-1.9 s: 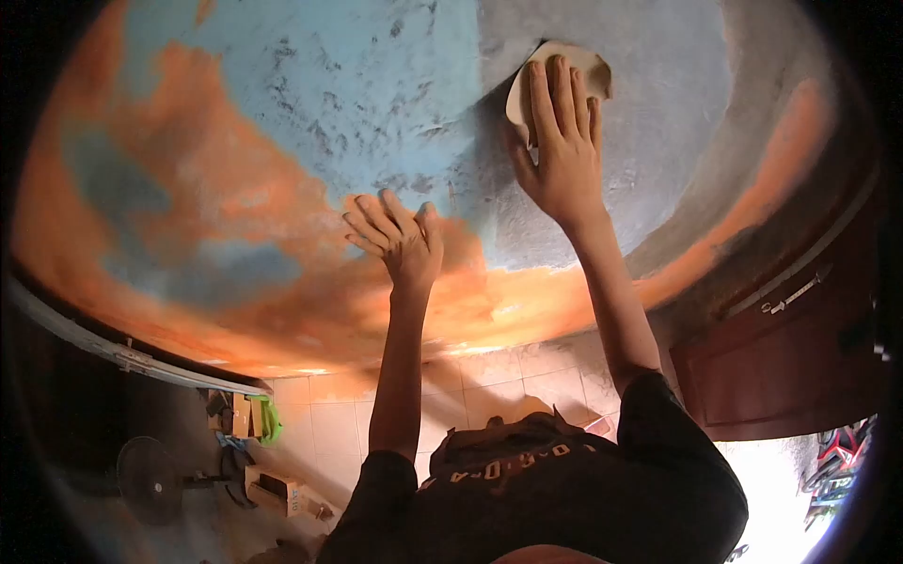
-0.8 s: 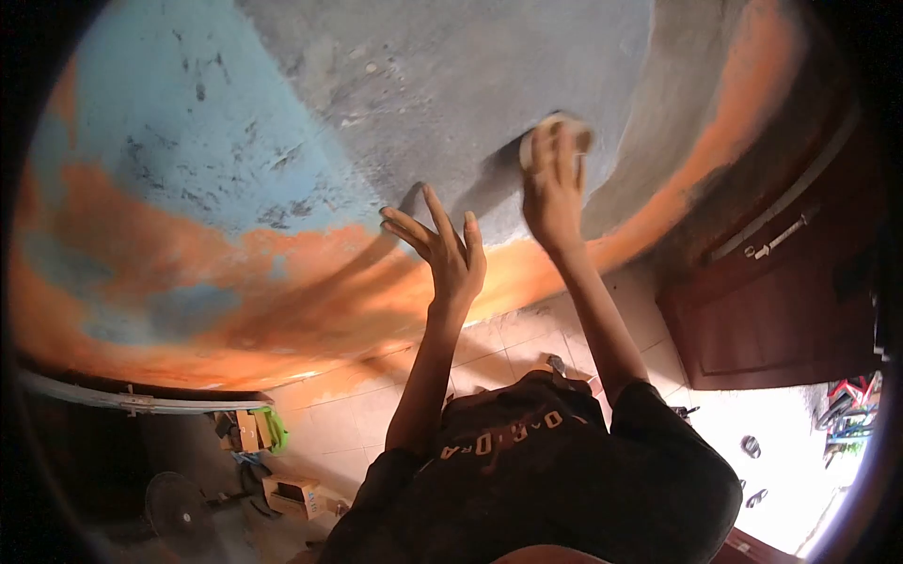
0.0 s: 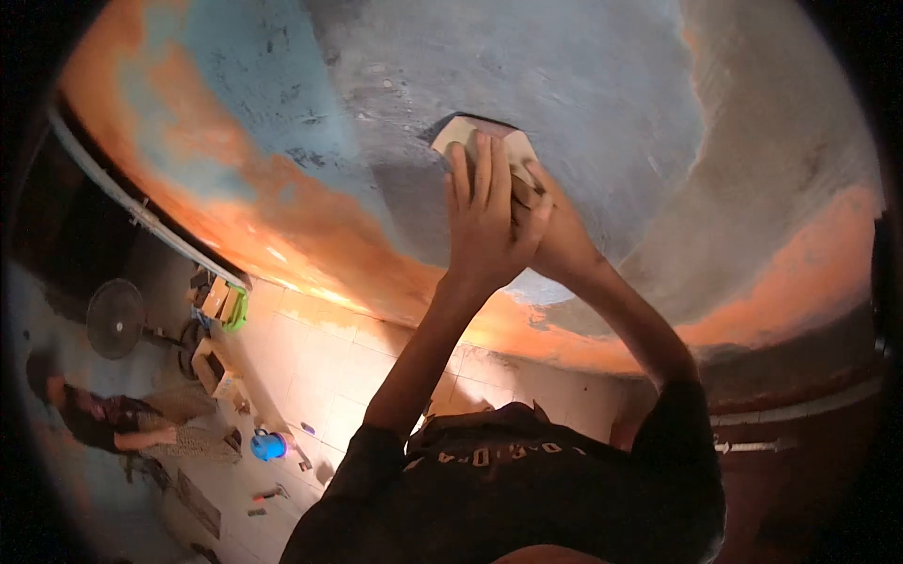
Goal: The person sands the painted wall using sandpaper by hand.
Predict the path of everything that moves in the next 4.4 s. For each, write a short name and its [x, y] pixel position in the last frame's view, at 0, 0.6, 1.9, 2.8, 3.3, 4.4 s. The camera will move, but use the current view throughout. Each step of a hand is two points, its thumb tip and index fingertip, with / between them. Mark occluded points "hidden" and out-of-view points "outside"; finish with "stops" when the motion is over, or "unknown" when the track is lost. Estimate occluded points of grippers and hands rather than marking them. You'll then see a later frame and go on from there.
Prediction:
beige folded sandpaper: [484, 152] [493, 194] [259, 127] [284, 169] [231, 153] [207, 159]
left hand: [542, 207]/[490, 144] [536, 217]/[489, 177] [307, 154]/[276, 129] [308, 178]/[289, 158] [254, 166]/[241, 147] [224, 171]/[210, 151]
right hand: [496, 221]/[483, 194] [588, 238]/[589, 202] [371, 190]/[384, 160] [362, 199]/[376, 166] [284, 178]/[285, 143] [266, 200]/[268, 177]

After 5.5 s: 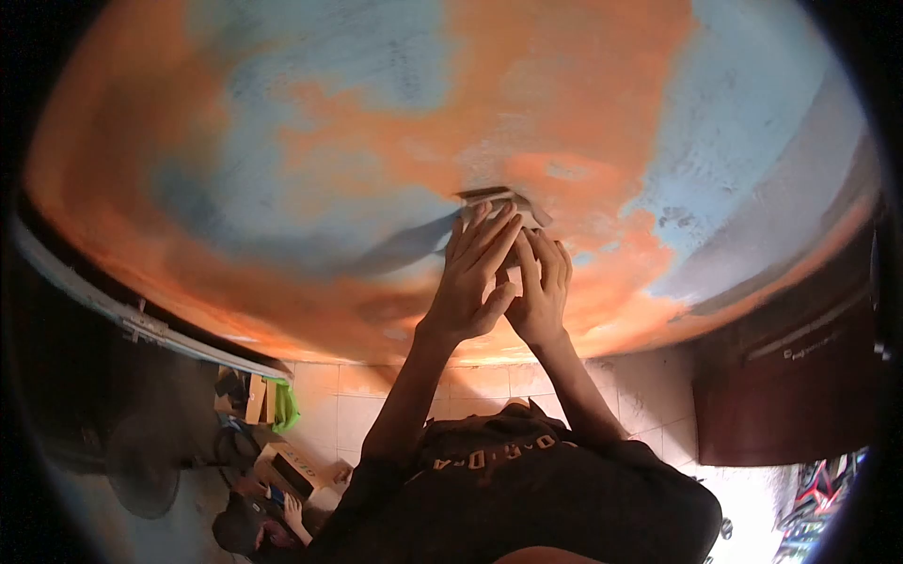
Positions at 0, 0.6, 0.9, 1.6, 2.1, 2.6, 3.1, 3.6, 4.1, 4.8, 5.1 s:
beige folded sandpaper: [504, 216] [606, 263] [616, 265] [719, 254] [736, 248] [711, 256] [691, 253] [672, 258] [701, 232] [677, 252] [665, 252]
left hand: [519, 281]/[514, 218] [565, 276]/[557, 233] [565, 282]/[550, 238] [664, 278]/[631, 233] [699, 271]/[687, 234] [700, 264]/[685, 232] [677, 261]/[665, 228] [635, 253]/[620, 217] [621, 262]/[609, 228] unknown
right hand: [506, 267]/[516, 234] [587, 282]/[620, 250] [582, 280]/[618, 247] [690, 266]/[729, 248] [709, 260]/[743, 236] [686, 274]/[710, 242] [661, 275]/[689, 240] [640, 274]/[670, 242] [666, 249]/[698, 215] [643, 268]/[674, 236] [630, 270]/[662, 237]

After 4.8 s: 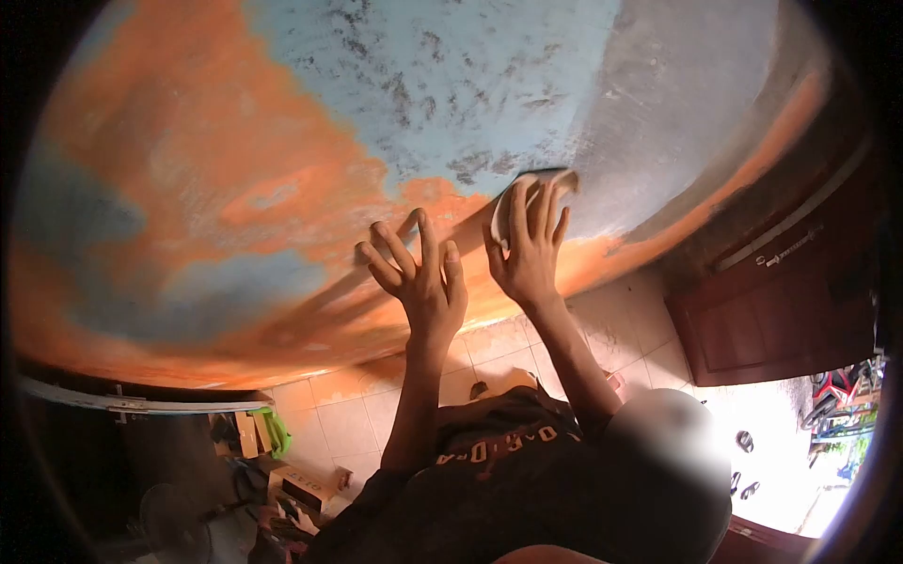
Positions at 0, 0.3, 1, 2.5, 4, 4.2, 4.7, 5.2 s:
beige folded sandpaper: [531, 202] [513, 207] [510, 184] [519, 160] [522, 155] [521, 162] [524, 159] [528, 145]
right hand: [492, 233]/[517, 185] [473, 241]/[500, 191] [462, 225]/[494, 169] [458, 207]/[489, 149] [470, 201]/[488, 149] [463, 200]/[493, 150] [467, 201]/[510, 149] [466, 187]/[515, 134]

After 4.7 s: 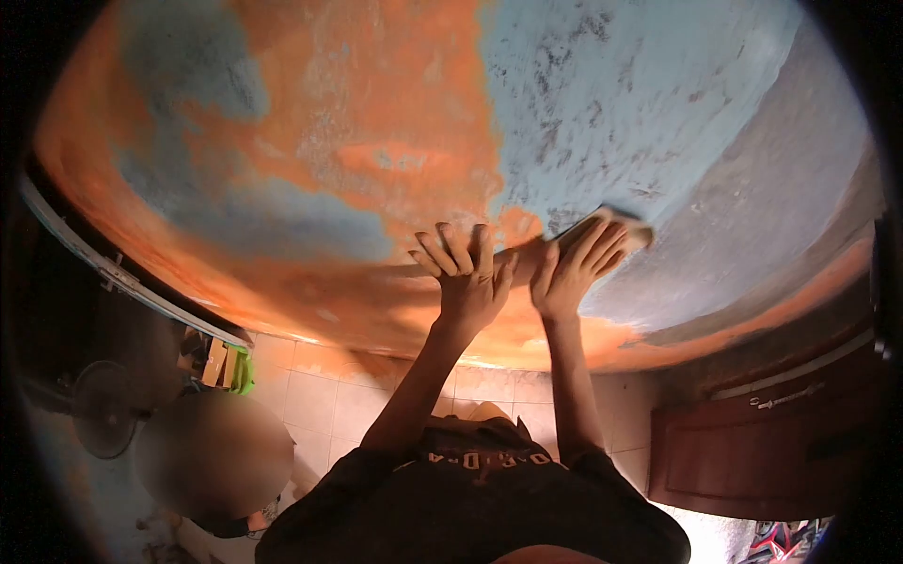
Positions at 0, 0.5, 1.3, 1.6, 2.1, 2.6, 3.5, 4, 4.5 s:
beige folded sandpaper: [608, 234] [617, 224] [579, 260] [636, 245] [639, 233] [619, 238] [614, 229] [612, 231] [601, 237]
right hand: [548, 249]/[600, 220] [554, 236]/[610, 211] [521, 272]/[577, 246] [583, 254]/[627, 225] [592, 237]/[636, 209] [565, 248]/[611, 218] [559, 248]/[604, 214] [551, 249]/[602, 214] [545, 253]/[596, 219]

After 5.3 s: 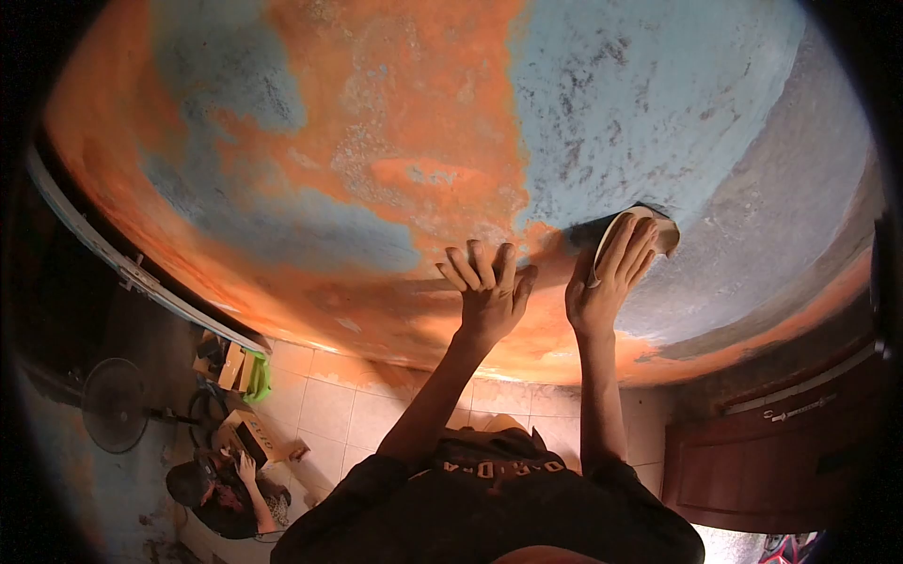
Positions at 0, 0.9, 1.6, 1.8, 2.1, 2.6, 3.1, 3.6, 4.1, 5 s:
beige folded sandpaper: [636, 237] [659, 269] [721, 304] [788, 270] [817, 213] [750, 147] [699, 113] [703, 145] [760, 155] [716, 90]
left hand: [529, 272]/[507, 244] [543, 279]/[502, 243] [728, 309]/[721, 264] [746, 286]/[750, 249] [737, 199]/[743, 162] [615, 133]/[610, 78] [556, 151]/[519, 89] [562, 160]/[536, 97] [582, 203]/[586, 146] [547, 182]/[499, 128]
right hand: [584, 252]/[629, 217] [616, 280]/[661, 254] [697, 310]/[724, 287] [765, 278]/[787, 253] [786, 232]/[809, 202] [723, 190]/[742, 145] [673, 184]/[657, 139] [682, 188]/[676, 145] [706, 206]/[726, 166] [667, 171]/[679, 112]

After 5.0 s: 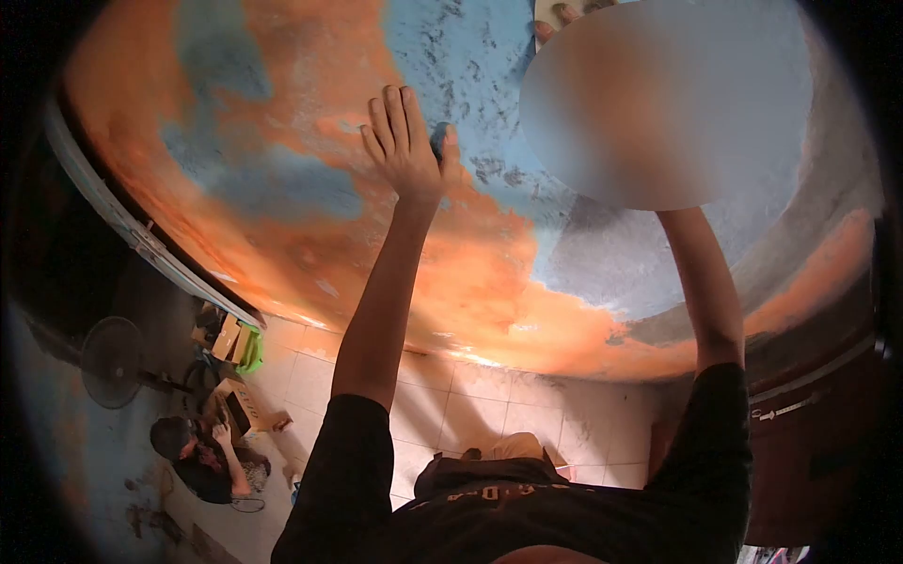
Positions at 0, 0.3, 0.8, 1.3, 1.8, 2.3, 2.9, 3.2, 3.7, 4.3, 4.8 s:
beige folded sandpaper: [578, 28] [571, 27] [574, 147] [659, 183] [655, 229] [690, 199] [691, 187] [704, 179] [658, 222] [637, 178] [551, 172]
left hand: [449, 127]/[408, 90] [439, 125]/[394, 91] [457, 142]/[423, 101] [463, 144]/[436, 100] [472, 150]/[440, 102] [561, 215]/[530, 161] [717, 238]/[711, 187] [729, 213]/[700, 148] [678, 230]/[647, 204] [670, 200]/[622, 169] [589, 194]/[546, 161]
right hand: [558, 110]/[528, 48] [557, 97]/[540, 31] [588, 168]/[555, 128] [627, 202]/[647, 159] [622, 236]/[651, 206] [652, 213]/[679, 178] [675, 235]/[673, 202] [714, 256]/[715, 230] [724, 238]/[724, 220] [720, 241]/[722, 223] [659, 235]/[664, 207]

